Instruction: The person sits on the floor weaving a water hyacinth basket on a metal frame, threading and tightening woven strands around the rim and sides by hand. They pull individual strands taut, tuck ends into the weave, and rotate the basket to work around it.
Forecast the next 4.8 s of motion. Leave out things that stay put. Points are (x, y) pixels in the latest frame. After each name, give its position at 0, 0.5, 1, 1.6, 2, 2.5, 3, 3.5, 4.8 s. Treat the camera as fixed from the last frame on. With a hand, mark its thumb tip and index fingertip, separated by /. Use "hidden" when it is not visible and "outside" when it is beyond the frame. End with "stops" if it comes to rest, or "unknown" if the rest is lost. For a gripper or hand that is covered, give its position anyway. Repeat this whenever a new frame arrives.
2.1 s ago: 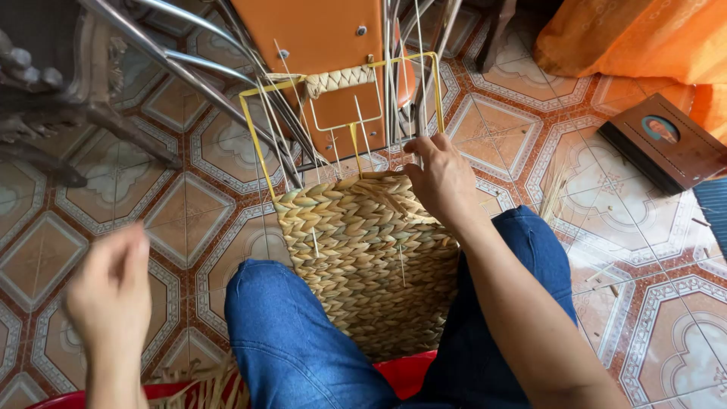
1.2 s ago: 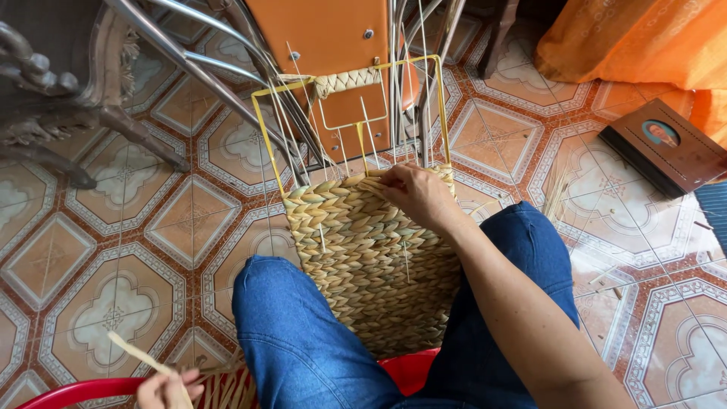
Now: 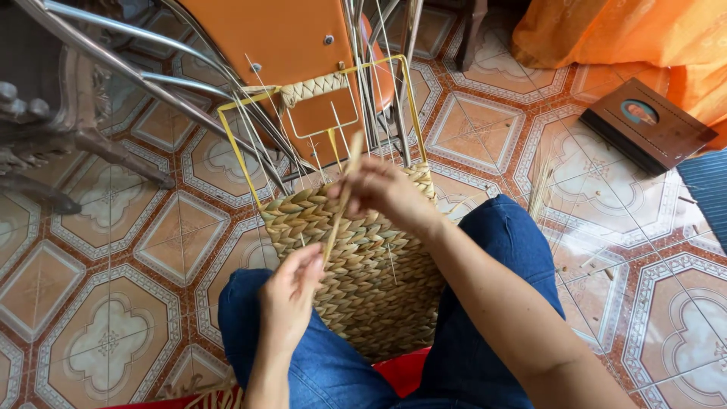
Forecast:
dried water hyacinth strand: (333, 236) (351, 261) (360, 268) (363, 276) (366, 277) (405, 211) (395, 216) (451, 193) (456, 192)
dried water hyacinth strand: hidden hidden (175, 373) (303, 191) (390, 189) (404, 292) stops
right hand: (354, 173)/(345, 179) (378, 146)/(369, 155) (376, 151)/(370, 154) (351, 195)/(350, 173) (523, 77)/(519, 82) (605, 60)/(605, 33) (371, 175)/(372, 170) (360, 177)/(363, 171) (368, 184)/(373, 178)

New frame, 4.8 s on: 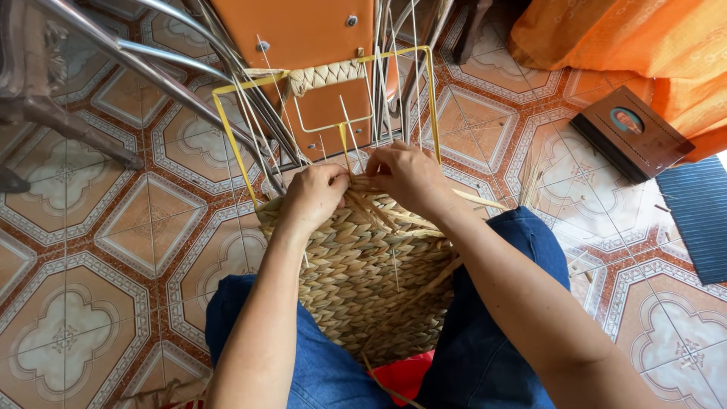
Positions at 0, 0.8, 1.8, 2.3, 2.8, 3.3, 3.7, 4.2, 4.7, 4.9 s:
dried water hyacinth strand: (466, 197) (466, 208) (399, 135) (416, 144) (415, 217) (385, 190) (502, 189) (455, 85) (454, 71) (442, 62)
left hand: (343, 177)/(350, 182) (346, 190)/(358, 177) (353, 177)/(350, 166) (362, 170)/(359, 166) (372, 176)/(379, 160) (368, 168)/(368, 164) (383, 175)/(377, 171) (371, 172)/(368, 171) (369, 170)/(366, 167) (368, 168)/(360, 169)
right hand: (370, 183)/(375, 176) (364, 217)/(379, 183) (362, 160)/(365, 156) (416, 148)/(405, 150) (387, 179)/(395, 154) (383, 191)/(401, 168) (381, 171)/(388, 158) (393, 145)/(387, 138) (390, 185)/(395, 171) (391, 205)/(401, 210)

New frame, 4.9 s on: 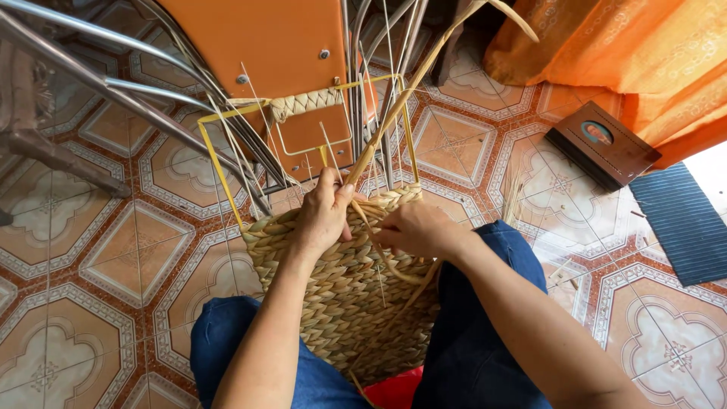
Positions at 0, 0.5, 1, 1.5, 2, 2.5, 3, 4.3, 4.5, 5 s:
dried water hyacinth strand: (415, 82) (419, 87) (476, 203) (476, 190) (495, 211) (411, 143) (411, 201) (399, 199) (500, 177) (429, 84)
left hand: (350, 184)/(343, 185) (347, 182)/(345, 180) (371, 188)/(374, 181) (367, 182)/(364, 169) (365, 178)/(367, 178) (370, 181)/(365, 186) (365, 175)/(363, 171) (380, 171)/(371, 164) (391, 177)/(389, 174) (381, 178)/(379, 174)
right hand: (374, 219)/(385, 223) (400, 154)/(389, 161) (375, 190)/(375, 180) (372, 210)/(396, 193) (397, 184)/(398, 177) (395, 174)/(392, 167) (427, 136)/(420, 141) (410, 209)/(417, 202) (416, 171)/(421, 170) (400, 149)/(400, 149)

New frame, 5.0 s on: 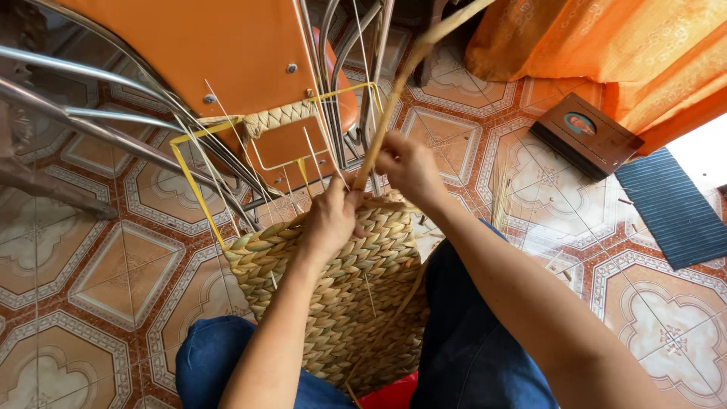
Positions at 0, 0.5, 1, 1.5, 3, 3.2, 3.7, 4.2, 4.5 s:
dried water hyacinth strand: (398, 91) (385, 185) (390, 185) (433, 170) (413, 200) (411, 196) (392, 194) (401, 171) (376, 111)
left hand: (358, 188)/(356, 183) (367, 187)/(371, 183) (349, 174)/(346, 169) (364, 169)/(357, 167) (378, 179)/(384, 170) (382, 168)/(384, 171) (369, 178)/(362, 152) (392, 182)/(382, 184) (388, 177)/(377, 175)
right hand: (375, 157)/(375, 157) (397, 183)/(397, 168) (401, 182)/(418, 176) (396, 199)/(397, 188) (401, 174)/(399, 156) (404, 181)/(405, 173) (404, 195)/(419, 189) (406, 167)/(411, 162) (391, 164)/(378, 160)

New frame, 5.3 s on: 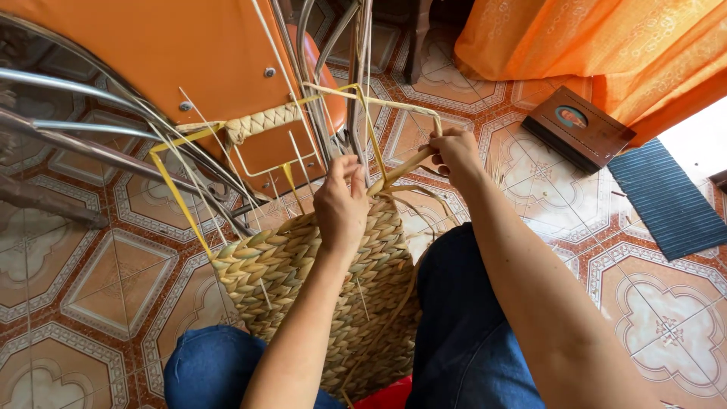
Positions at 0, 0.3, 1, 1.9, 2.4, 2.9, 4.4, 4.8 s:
dried water hyacinth strand: (420, 157) (424, 164) (370, 154) (344, 224) (344, 227) (357, 244) (311, 168) (247, 283)
left hand: (364, 169)/(359, 165) (395, 197)/(394, 184) (385, 164)/(378, 170) (368, 171)/(365, 169) (367, 168)/(362, 165) (365, 209)/(365, 198) (357, 162)/(367, 145) (332, 203)/(322, 203)
right hand: (432, 138)/(429, 139) (437, 126)/(432, 135) (384, 202)/(381, 157) (383, 175)/(389, 165) (387, 188)/(379, 169) (387, 182)/(382, 171) (369, 174)/(368, 178) (365, 174)/(367, 171)

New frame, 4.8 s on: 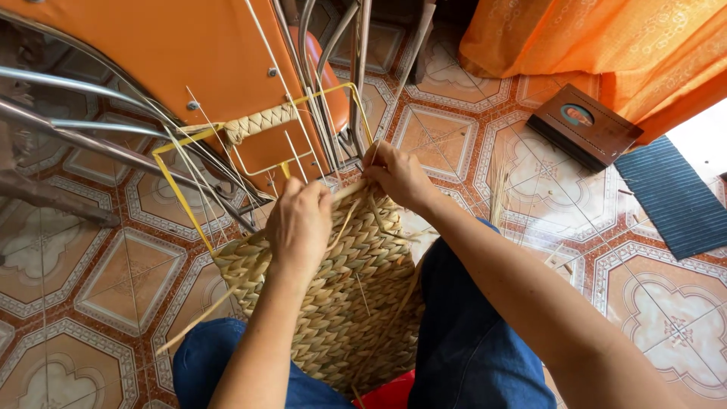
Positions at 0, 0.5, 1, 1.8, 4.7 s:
dried water hyacinth strand: (250, 276) (241, 253) (323, 151) (355, 224) hidden
dried water hyacinth strand: (390, 322) (390, 322) (390, 322) (390, 322) (291, 282)
left hand: (332, 199)/(322, 198) (350, 198)/(342, 192) (298, 168)/(330, 177) (344, 188)/(343, 168) unknown
right hand: (365, 171)/(367, 168) (374, 162)/(368, 158) (352, 177)/(352, 175) (354, 181)/(349, 181) (357, 177)/(351, 167)

